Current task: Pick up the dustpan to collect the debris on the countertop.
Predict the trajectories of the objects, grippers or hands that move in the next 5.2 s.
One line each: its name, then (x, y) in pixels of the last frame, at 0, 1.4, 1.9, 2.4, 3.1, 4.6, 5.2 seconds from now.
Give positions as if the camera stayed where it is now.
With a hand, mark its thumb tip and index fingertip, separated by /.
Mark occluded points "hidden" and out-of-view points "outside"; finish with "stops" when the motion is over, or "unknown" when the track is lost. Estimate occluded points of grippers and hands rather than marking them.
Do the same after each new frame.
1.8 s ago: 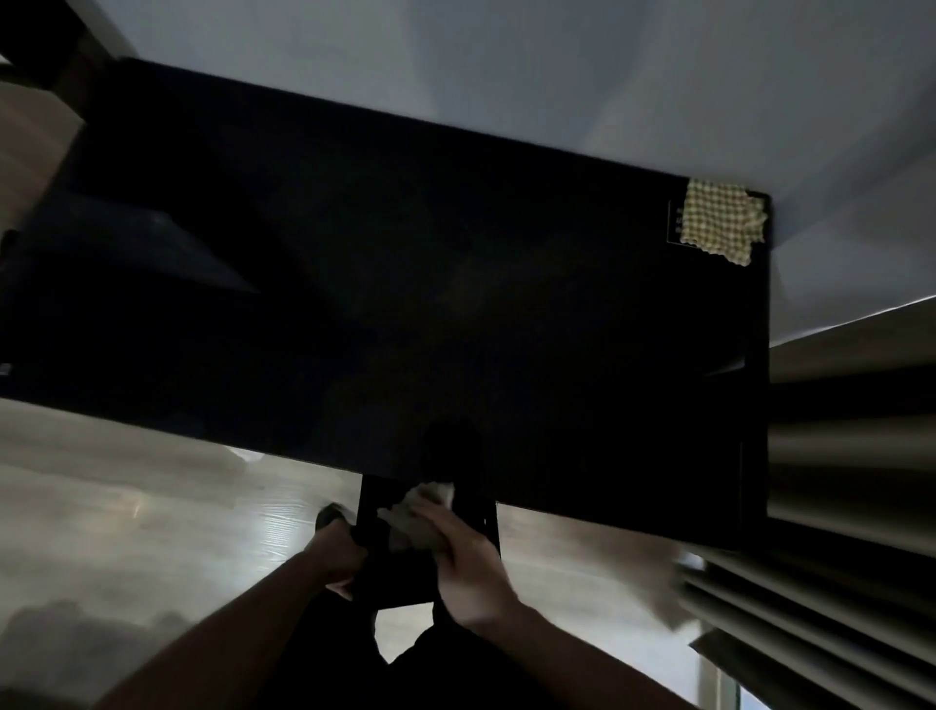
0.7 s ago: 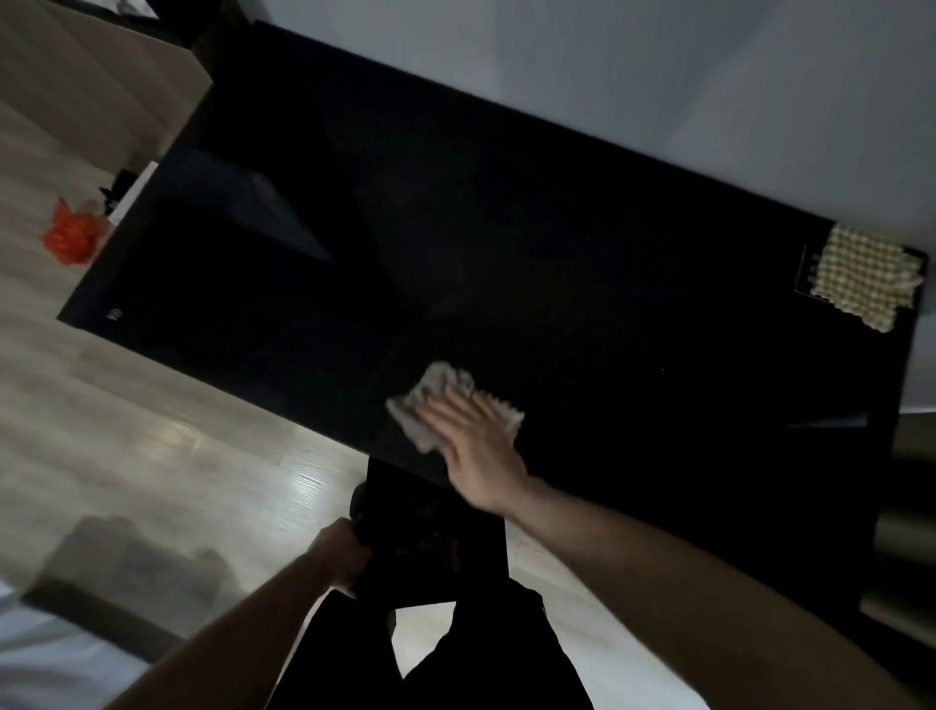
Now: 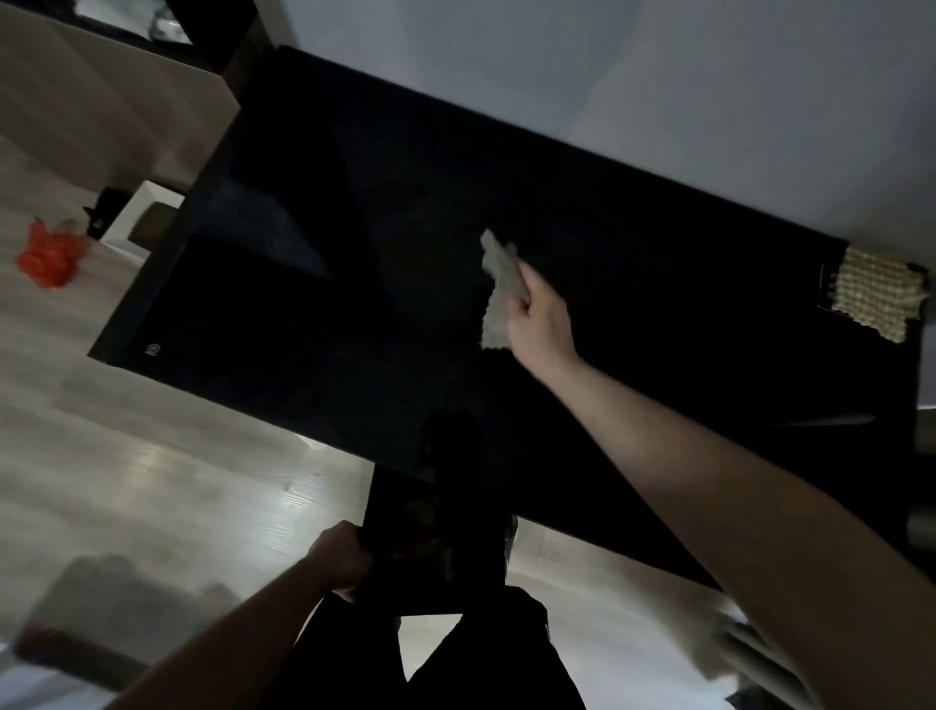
black square dustpan: (434, 545) (470, 550) (491, 565) (496, 570) (439, 578) hidden (16, 431)
grey cloth: (500, 288) (795, 366) (605, 452) (633, 480) (487, 523) (176, 377) (37, 378)
left hand: (367, 557)/(370, 561) (403, 564)/(410, 572) (429, 591)/(431, 593) (439, 608)/(431, 605) (379, 621)/(381, 618) unknown
right hand: (509, 286)/(511, 252) (792, 391)/(793, 351) (589, 495)/(576, 455) (666, 492)/(658, 455) (493, 571)/(472, 534) (196, 400)/(192, 376) (52, 398)/(41, 372)

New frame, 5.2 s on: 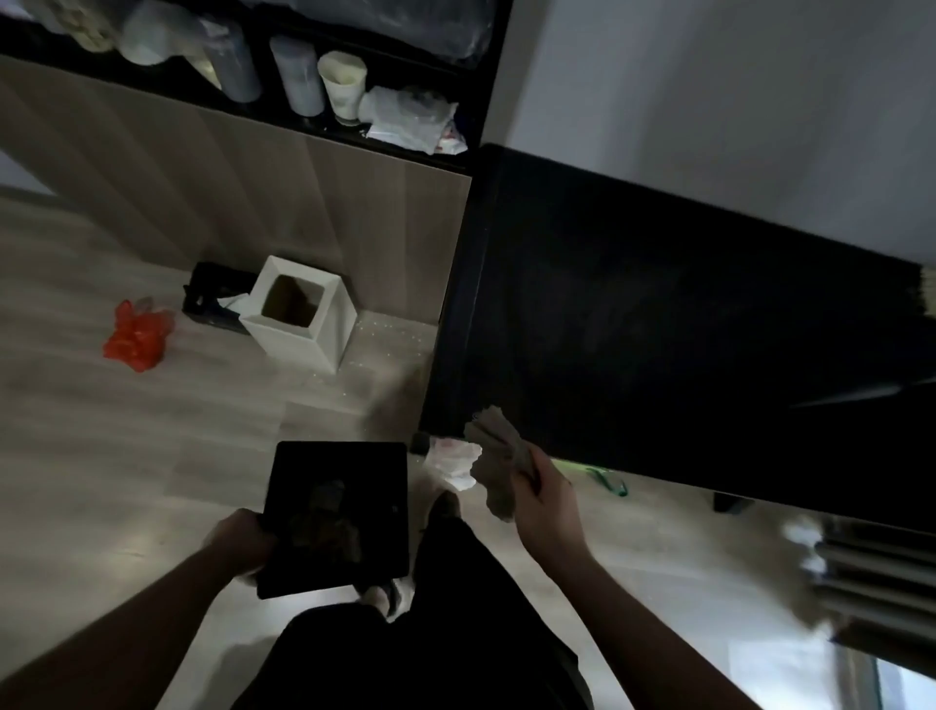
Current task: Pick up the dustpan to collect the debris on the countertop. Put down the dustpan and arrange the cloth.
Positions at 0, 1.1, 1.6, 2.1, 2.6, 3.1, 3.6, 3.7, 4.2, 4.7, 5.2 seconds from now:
black square dustpan: (336, 515) (373, 348) (395, 356) (375, 356) (384, 325) (384, 325) (384, 325) (384, 325) (384, 325) (384, 325) hidden
grey cloth: (497, 457) (505, 233) (494, 242) (501, 242) (506, 258) (503, 297) (509, 303) (509, 306) (602, 422) (889, 504) outside
left hand: (272, 539)/(266, 547) (331, 345)/(329, 356) (355, 355)/(351, 359) (345, 352)/(336, 357) (385, 305)/(403, 292) (440, 310)/(462, 299) (465, 332)/(486, 326) (477, 325)/(503, 316) (593, 421)/(605, 405) (845, 456)/(852, 456) outside
right hand: (517, 471)/(502, 451) (505, 269)/(509, 237) (482, 274)/(494, 240) (482, 275)/(496, 239) (484, 286)/(500, 249) (499, 340)/(517, 302) (530, 331)/(522, 315) (537, 324)/(527, 320) (627, 427)/(621, 435) (893, 518)/(889, 508) outside

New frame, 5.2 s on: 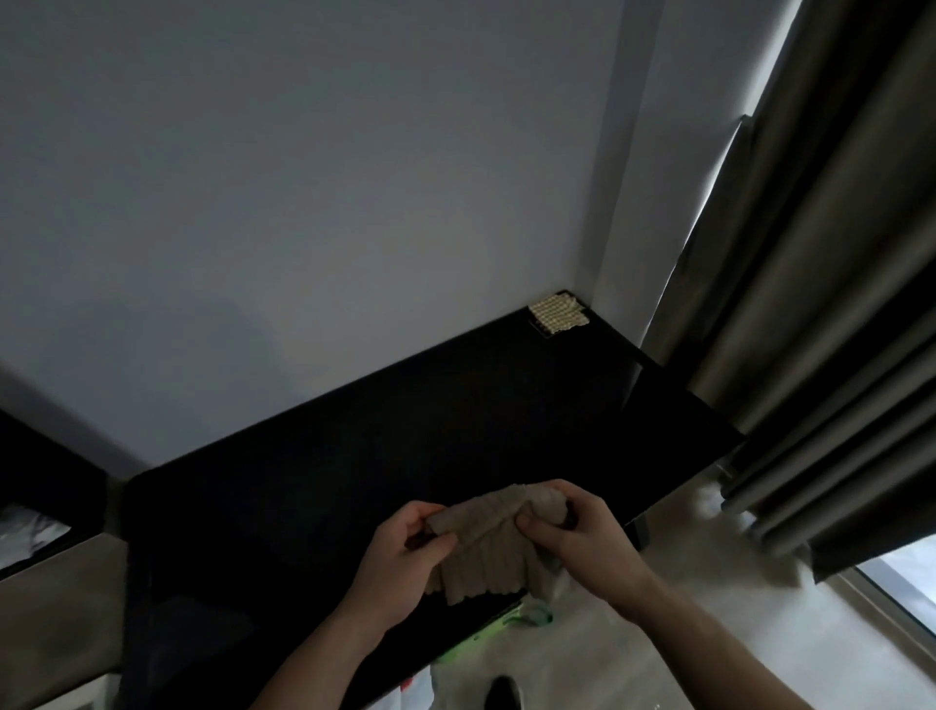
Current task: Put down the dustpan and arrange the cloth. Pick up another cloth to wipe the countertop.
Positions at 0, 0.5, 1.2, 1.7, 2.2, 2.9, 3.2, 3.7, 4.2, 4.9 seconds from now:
grey cloth: (494, 542) (540, 446) (610, 370) (599, 357) (595, 360) (595, 360) (595, 360) (595, 360) (595, 360) hidden
yellow checkered cloth: (557, 312) (557, 312) (557, 312) (557, 312) (546, 320) (542, 444) (514, 491) (405, 498) (286, 522) (224, 509)
left hand: (452, 536)/(458, 523) (500, 426)/(510, 421) (585, 360)/(583, 359) (570, 347)/(562, 346) (514, 409)/(507, 399) (430, 533)/(426, 517) (363, 604)/(363, 587) (237, 634)/(236, 631) (135, 629)/(120, 638) (134, 626)/(132, 638)
right hand: (518, 518)/(519, 501) (562, 429)/(561, 420) (620, 351)/(617, 350) (598, 328)/(597, 316) (540, 340)/(536, 321) (541, 431)/(530, 429) (519, 472)/(502, 471) (406, 483)/(398, 485) (283, 513)/(286, 499) (202, 542)/(200, 513)

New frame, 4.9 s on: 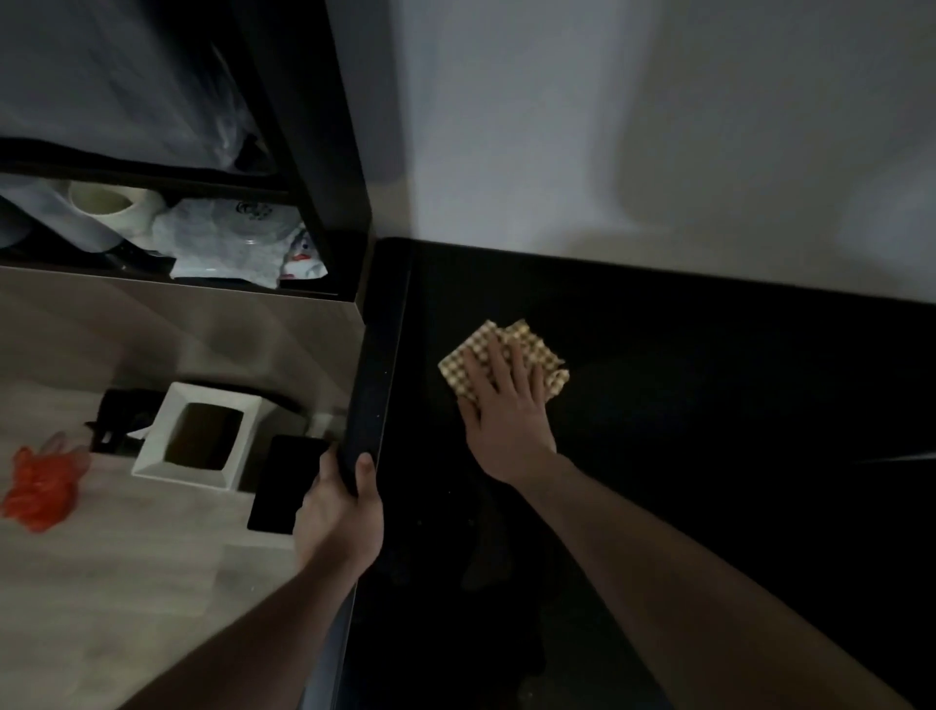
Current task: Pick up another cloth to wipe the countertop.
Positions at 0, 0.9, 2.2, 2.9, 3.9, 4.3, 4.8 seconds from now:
yellow checkered cloth: (503, 363) (442, 484) (462, 376) (479, 666) (492, 643) (658, 372) (557, 536)
right hand: (468, 395)/(472, 349) (445, 530)/(408, 483) (496, 411)/(462, 375) (514, 664)/(472, 661) (514, 688)/(479, 652) (668, 401)/(653, 360) (565, 588)/(552, 529)

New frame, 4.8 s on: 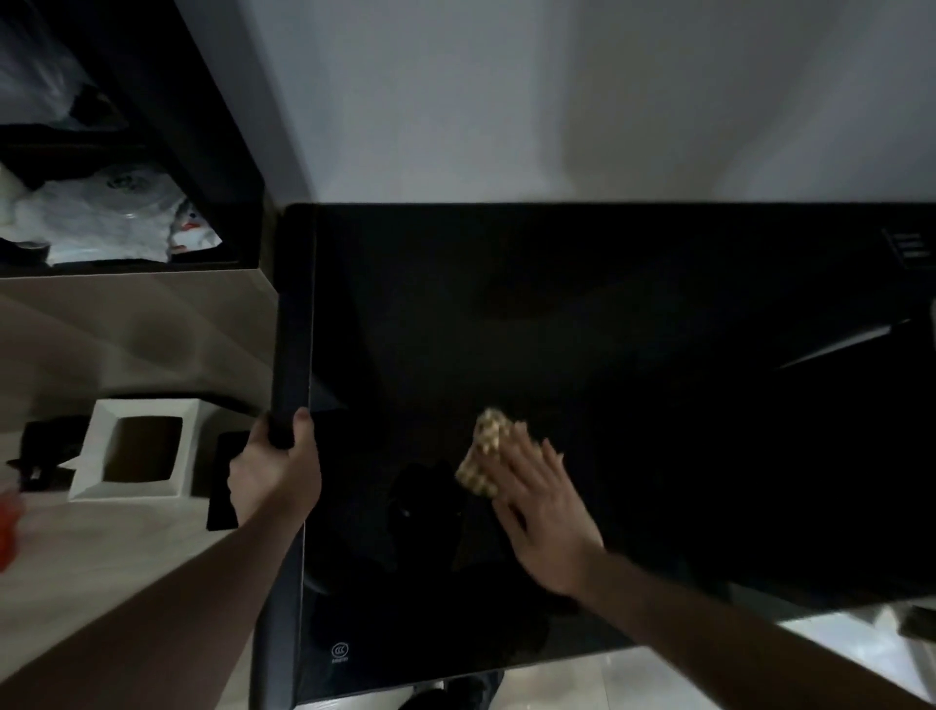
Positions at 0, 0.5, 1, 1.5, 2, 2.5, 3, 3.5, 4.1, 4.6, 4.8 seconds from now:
yellow checkered cloth: (487, 451) (574, 363) (551, 422) (559, 343) (520, 266) (521, 511) (678, 256) (670, 477) (625, 270) (701, 515) (716, 329)
left hand: (300, 408)/(285, 418) (312, 400)/(293, 409) (310, 403)/(296, 415) (309, 401)/(291, 411) (305, 403)/(286, 405) (317, 410)/(280, 411) (565, 403)/(529, 367) (562, 404)/(525, 368) (560, 405)/(527, 366) (558, 406)/(525, 369) (567, 404)/(527, 367)
right hand: (500, 495)/(483, 446) (593, 400)/(567, 354) (555, 468)/(543, 422) (574, 379)/(556, 334) (516, 300)/(512, 265) (551, 532)/(517, 508) (686, 283)/(675, 250) (696, 515)/(663, 500) (639, 299)/(612, 279) (713, 528)/(680, 516) (744, 349)/(717, 329)

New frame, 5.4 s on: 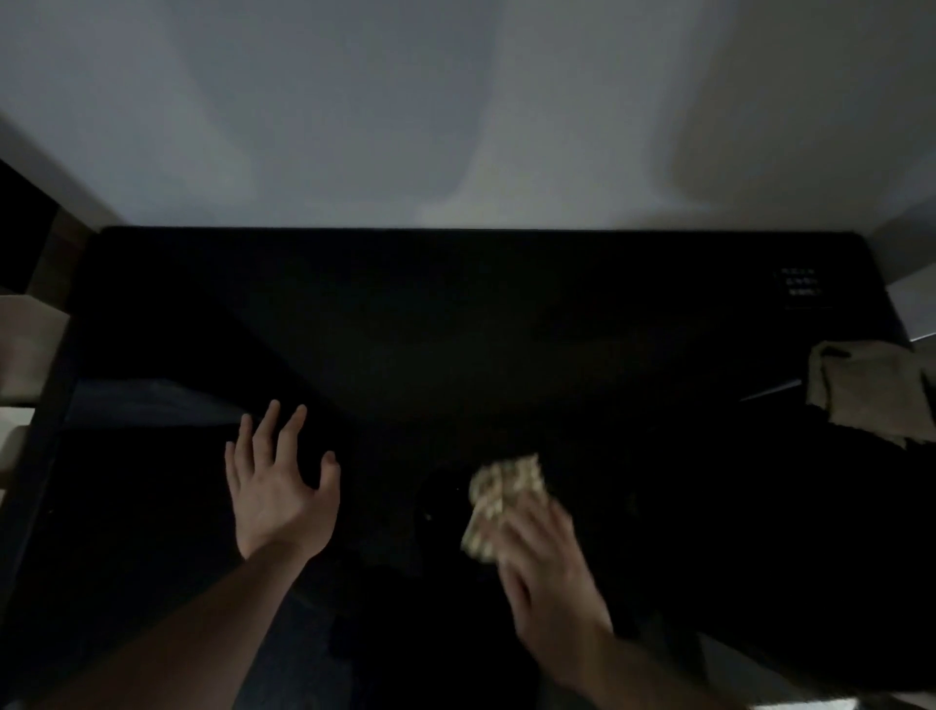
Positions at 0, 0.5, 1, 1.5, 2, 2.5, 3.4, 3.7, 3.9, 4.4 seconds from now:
yellow checkered cloth: (502, 502) (545, 409) (555, 444) (573, 520) (518, 439) (583, 441) (736, 505) (739, 284) (726, 263) (710, 495)
left hand: (326, 452)/(294, 409) (327, 452)/(295, 410) (327, 452)/(295, 409) (326, 454)/(294, 410) (329, 453)/(295, 409) (342, 456)/(300, 409) (604, 429)/(579, 382) stops
right hand: (505, 556)/(484, 522) (580, 454)/(542, 413) (572, 493)/(547, 448) (607, 574)/(568, 521) (516, 490)/(498, 444) (608, 484)/(579, 437) (764, 512)/(722, 499) (753, 314)/(730, 287) (715, 292)/(703, 261) (726, 528)/(691, 503)

